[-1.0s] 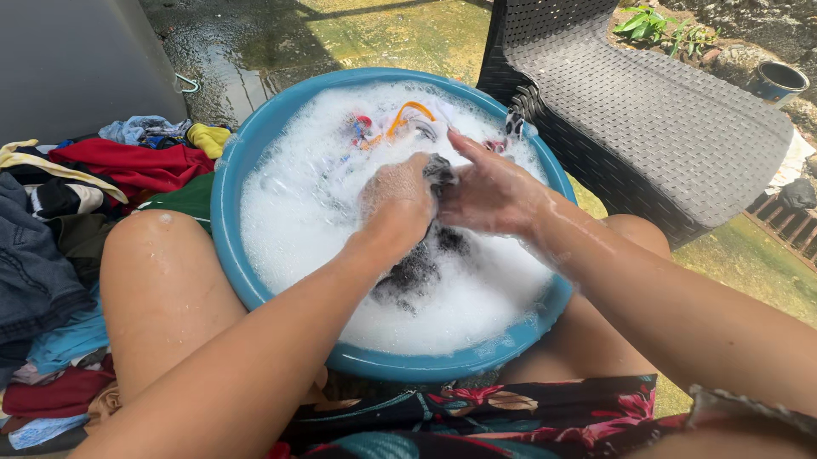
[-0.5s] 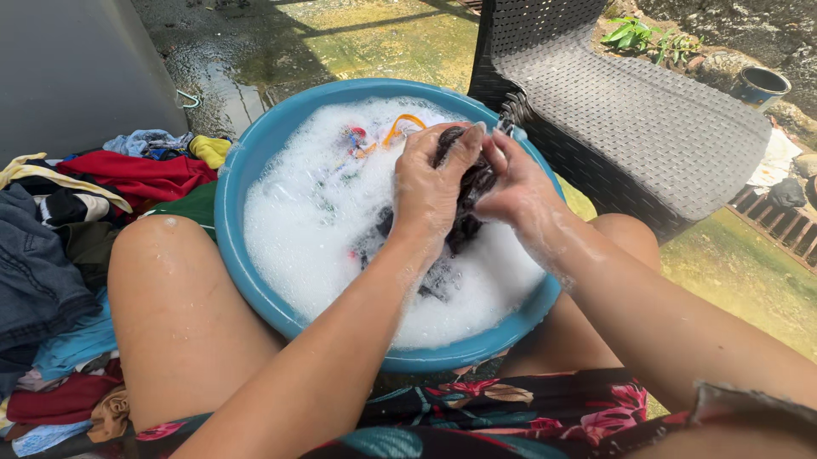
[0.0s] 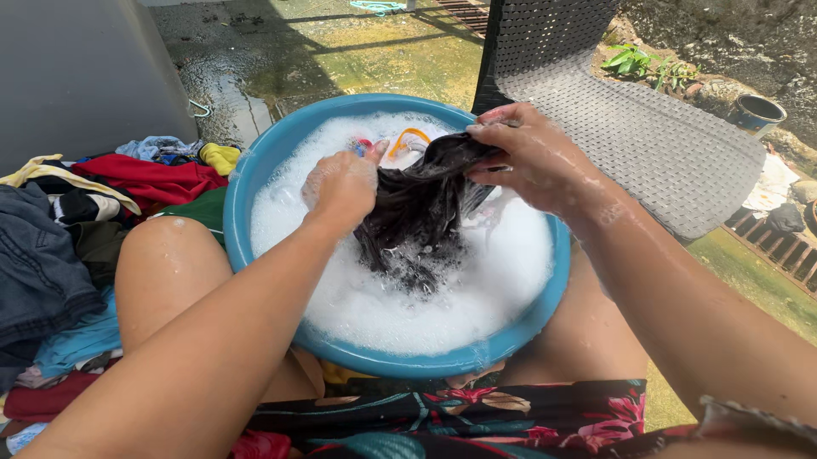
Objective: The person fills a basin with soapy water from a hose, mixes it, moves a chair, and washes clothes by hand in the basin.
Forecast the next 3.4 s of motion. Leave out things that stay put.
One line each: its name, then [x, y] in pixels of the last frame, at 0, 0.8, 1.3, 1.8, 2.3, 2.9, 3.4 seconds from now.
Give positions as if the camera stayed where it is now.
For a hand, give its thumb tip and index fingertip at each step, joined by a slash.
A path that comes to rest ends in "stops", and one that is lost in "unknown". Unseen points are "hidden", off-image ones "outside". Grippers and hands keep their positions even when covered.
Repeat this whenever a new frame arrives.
dark brown garment: [419, 207] [385, 191] [434, 224] [436, 231] [485, 165] [432, 240] [446, 217]
left hand: [385, 143]/[365, 176] [432, 117]/[430, 115] [586, 153]/[558, 166] [445, 136]/[437, 152] [444, 190]/[430, 189] [487, 127]/[471, 140] [508, 93]/[476, 84]
right hand: [471, 131]/[469, 134] [441, 130]/[429, 125] [488, 168]/[470, 157] [437, 146]/[422, 164] [617, 18]/[587, 25] [461, 150]/[444, 150] [404, 206]/[391, 205]

